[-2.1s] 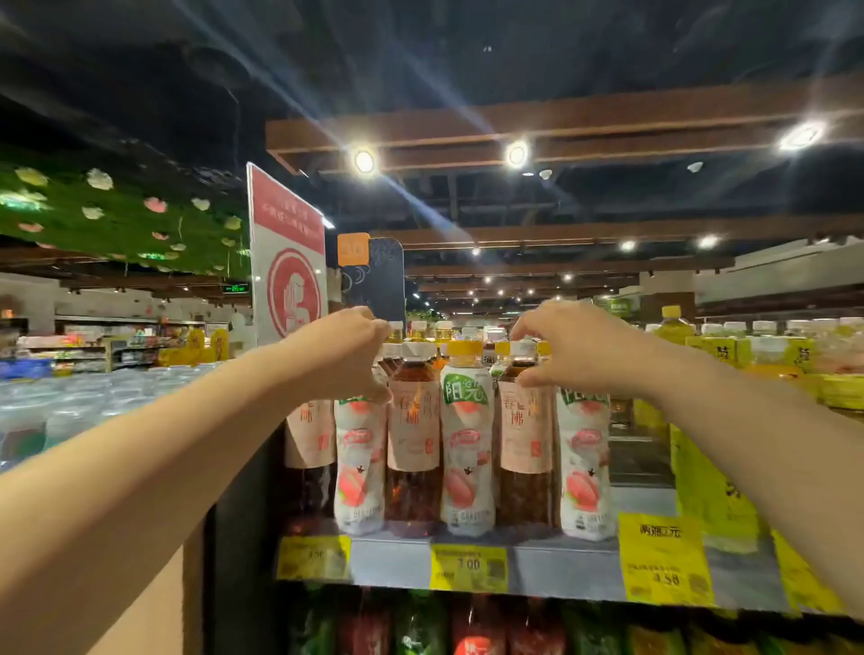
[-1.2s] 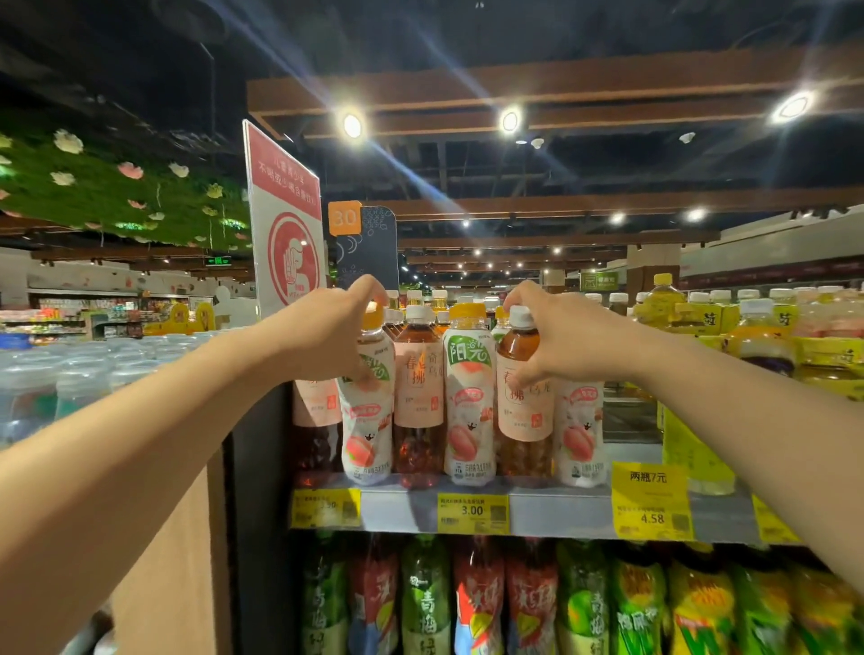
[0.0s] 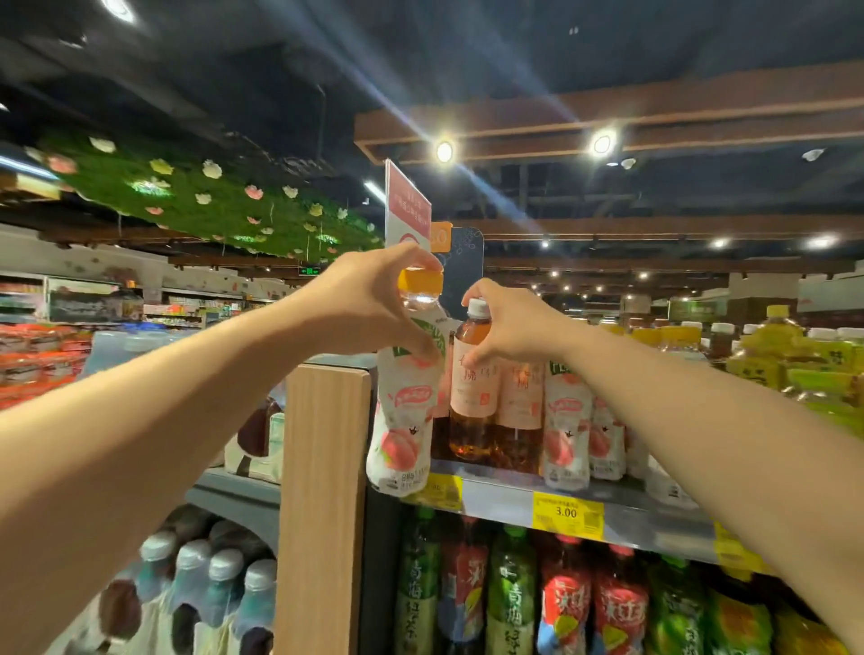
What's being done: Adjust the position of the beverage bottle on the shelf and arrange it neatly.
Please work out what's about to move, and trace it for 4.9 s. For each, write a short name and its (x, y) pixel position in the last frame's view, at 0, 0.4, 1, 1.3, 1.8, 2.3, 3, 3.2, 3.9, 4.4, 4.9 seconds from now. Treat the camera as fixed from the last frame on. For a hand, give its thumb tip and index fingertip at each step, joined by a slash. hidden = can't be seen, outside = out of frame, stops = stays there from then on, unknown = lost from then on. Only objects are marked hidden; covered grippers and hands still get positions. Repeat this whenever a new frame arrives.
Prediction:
white peach drink bottle with yellow cap: (406, 388) (399, 393) (426, 383) (491, 372) (634, 351) (629, 383) (622, 414) (626, 414) (622, 405) stops
brown tea bottle with pink label: (474, 382) (468, 391) (476, 399) (473, 387) stops
left hand: (441, 350)/(442, 264) (432, 358)/(436, 278) (456, 343)/(457, 276) (517, 329)/(514, 258) (660, 324)/(658, 248) (663, 353)/(651, 284) (651, 377)/(635, 316) (656, 374)/(644, 309) (490, 593)/(467, 578) (481, 553)/(458, 526) (489, 551)/(462, 536)
right hand: (461, 364)/(464, 302) (452, 370)/(461, 309) (465, 347)/(471, 317) (541, 305)/(536, 286) (690, 341)/(686, 310) (683, 366)/(674, 318) (680, 374)/(680, 316) (682, 373)/(688, 320) (583, 615)/(582, 595) (515, 573)/(532, 545) (549, 575)/(551, 545)

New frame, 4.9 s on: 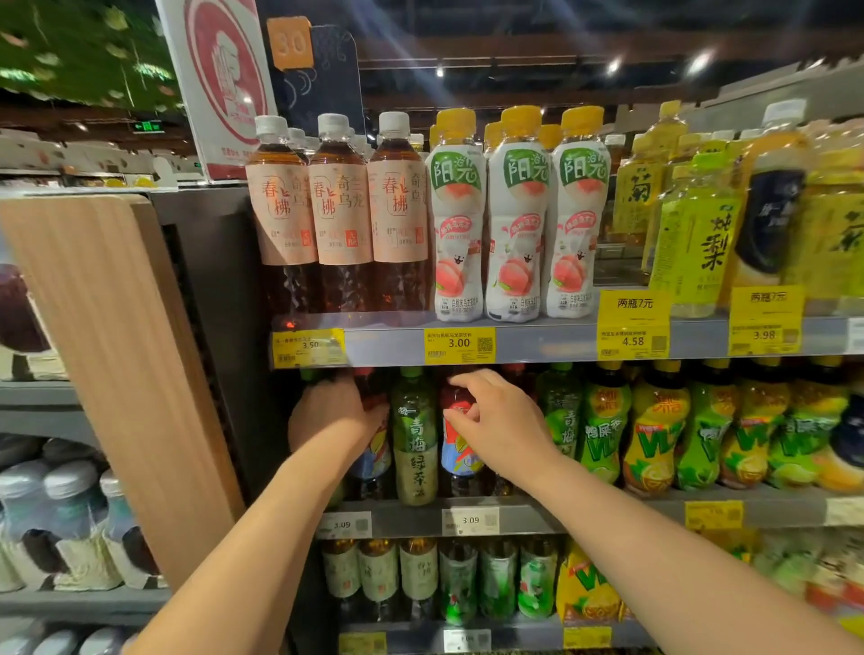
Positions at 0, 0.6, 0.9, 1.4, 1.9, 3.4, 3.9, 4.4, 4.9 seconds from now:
iced tea bottle with red cap and red-blue label: (373, 439) (366, 461) (356, 479) (335, 542) (349, 545) (346, 531) (391, 536) (482, 505) (523, 488)
green plum tea bottle with green cap: (414, 436) (414, 436) (414, 436) (412, 439) (415, 446) (367, 416) (368, 426) stops
green plum tea bottle with green cap: (560, 412) (560, 412) (560, 412) (560, 412) (560, 412) (560, 412) (560, 412) (561, 431) (576, 438)
left hand: (387, 395)/(359, 387) (391, 478)/(359, 456) (382, 488)/(353, 465) (367, 524)/(324, 493) (381, 526)/(335, 497) (377, 508)/(336, 473) (417, 521)/(386, 481) (515, 493)/(478, 447) (561, 470)/(515, 425)
right hand: (447, 404)/(449, 377) (446, 410)/(448, 380) (410, 411)/(433, 380) (397, 413)/(427, 408) (397, 443)/(422, 387) (374, 434)/(381, 374) (461, 438)/(467, 437) (548, 407)/(581, 407) (561, 434)/(582, 384)

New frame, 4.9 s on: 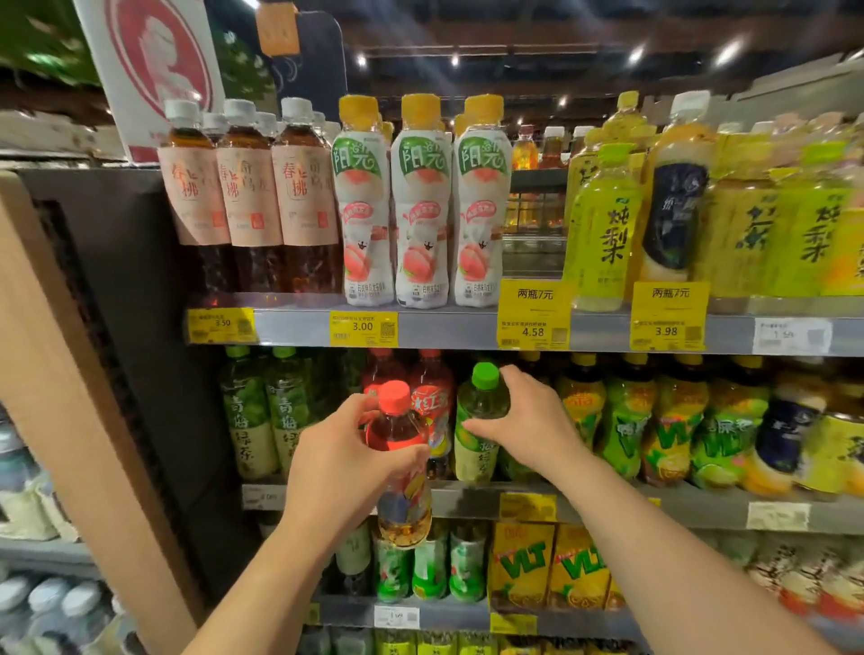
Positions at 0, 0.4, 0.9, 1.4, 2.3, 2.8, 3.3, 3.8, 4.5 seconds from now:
iced tea bottle with red cap and red-blue label: (400, 466) (451, 425) (489, 416) (484, 418) (479, 403) stops
green plum tea bottle with green cap: (479, 424) (559, 426) (635, 442) (604, 445) (500, 452) (344, 434) (321, 412) (326, 415) (340, 413)
left hand: (429, 450)/(396, 406) (481, 423)/(451, 380) (522, 416)/(493, 380) (513, 396)/(469, 372) (449, 406)/(446, 393) (309, 404)/(297, 379) (280, 415)/(276, 387) (286, 428)/(284, 408) (369, 466)/(362, 440)
right hand: (461, 419)/(494, 372) (525, 424)/(557, 384) (591, 440)/(618, 399) (573, 422)/(593, 387) (480, 424)/(498, 398) (324, 423)/(345, 370) (298, 407)/(333, 369) (310, 394)/(339, 390) (403, 476)/(422, 438)

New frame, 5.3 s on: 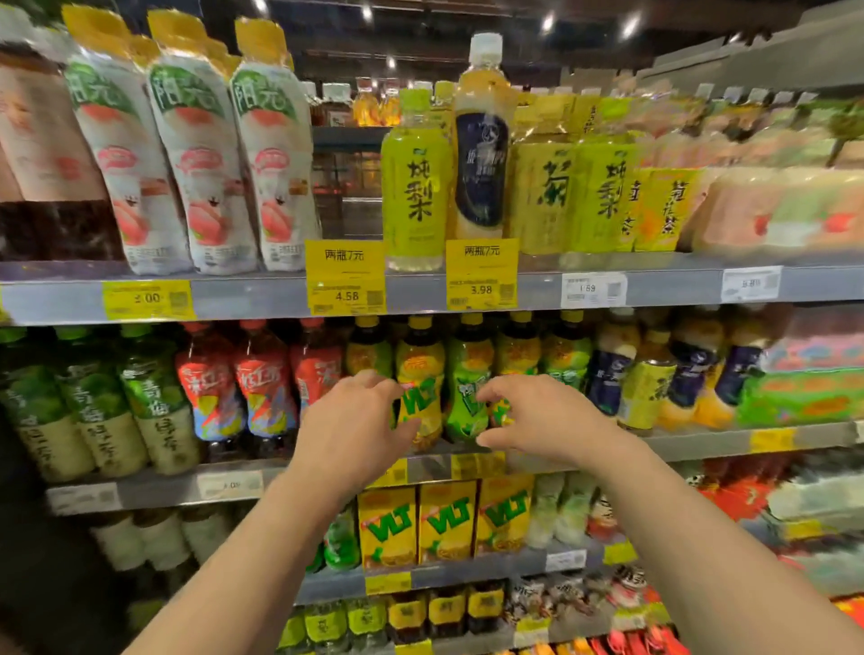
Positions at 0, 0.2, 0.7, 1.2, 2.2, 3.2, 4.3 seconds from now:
yellow VLT lemon tea bottle: (420, 382) (420, 382) (420, 382) (425, 386) (424, 403) (316, 469) (416, 386)
green VLT lime tea bottle: (367, 354) (367, 354) (367, 354) (367, 354) (367, 354) (370, 385) (539, 421)
left hand: (423, 411)/(404, 379) (432, 392)/(408, 354) (443, 361)/(410, 335) (451, 362)/(406, 347) (460, 398)/(414, 355) (347, 449)/(289, 423) (447, 362)/(395, 342)
right hand: (475, 436)/(473, 391) (496, 423)/(494, 383) (526, 359)/(544, 321) (505, 351)/(534, 335) (471, 356)/(499, 330) (345, 372)/(384, 370) (527, 426)/(565, 361)

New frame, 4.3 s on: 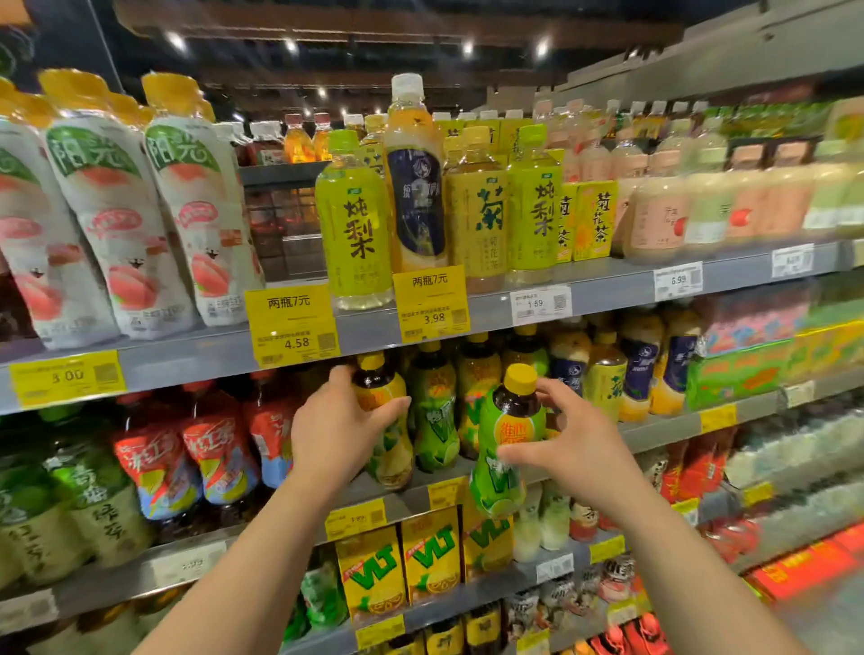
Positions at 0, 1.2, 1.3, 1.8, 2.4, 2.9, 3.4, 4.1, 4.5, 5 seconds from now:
yellow VLT lemon tea bottle: (382, 421) (384, 389) (388, 416) stops
green VLT lime tea bottle: (508, 442) (559, 412) (563, 412) (576, 413) (515, 404) (482, 403) stops
yellow VLT lemon tea bottle: (478, 385) (478, 385) (478, 385) (492, 396) (450, 412) (353, 428) (340, 428) (342, 431) stops
left hand: (409, 394)/(354, 381) (447, 392)/(399, 365) (493, 386)/(457, 358) (520, 372)/(479, 384) (488, 394)/(455, 367) (388, 406)/(342, 386) (363, 397)/(314, 407) (353, 396)/(315, 389) (345, 404)/(315, 374) (389, 293)/(370, 287)
right hand: (497, 449)/(523, 379) (557, 411)/(565, 351) (562, 412)/(567, 352) (586, 413)/(579, 354) (525, 408)/(522, 346) (484, 415)/(487, 359) (474, 393)/(497, 358) (476, 382)/(487, 336) (462, 371)/(463, 349) (452, 252)/(453, 214)

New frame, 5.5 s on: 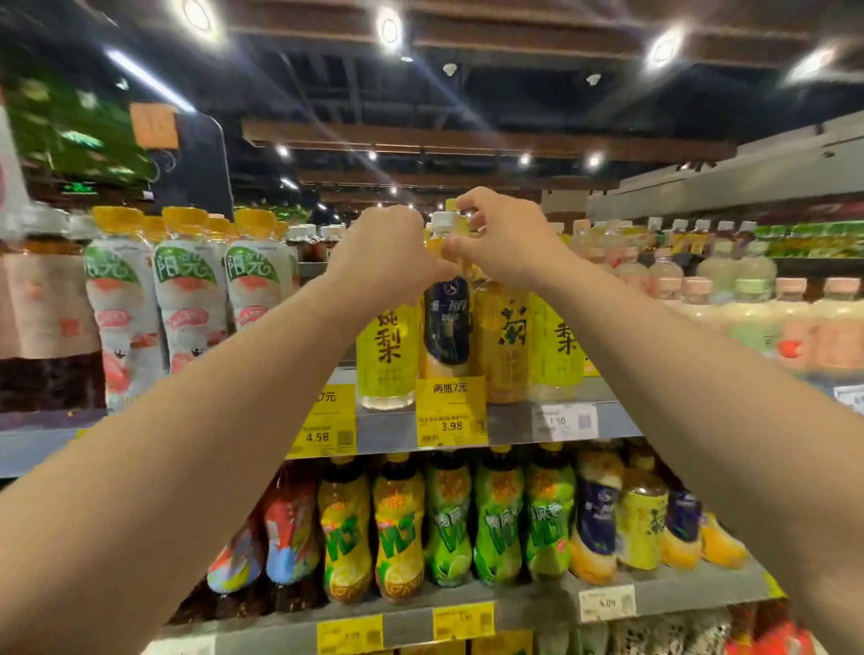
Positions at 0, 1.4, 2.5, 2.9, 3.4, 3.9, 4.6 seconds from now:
milk tea bottle with navy label and white cap: (447, 311) (523, 280) (781, 533) (776, 527) (787, 538) (754, 527) (689, 505)
yellow chrysanthemum tea bottle: (641, 513) (641, 513) (641, 513) (641, 513) (655, 521) (670, 520) (775, 324)
left hand: (458, 259)/(418, 241) (562, 284)/(500, 176) (851, 543)/(785, 446) (701, 489)/(654, 446) (683, 492)/(648, 471) (699, 533)/(672, 476) (812, 333)/(760, 246)
right hand: (444, 236)/(456, 202) (522, 214)/(550, 121) (834, 508)/(825, 433) (818, 502)/(816, 437) (823, 516)/(819, 448) (787, 506)/(785, 445) (718, 498)/(728, 442)

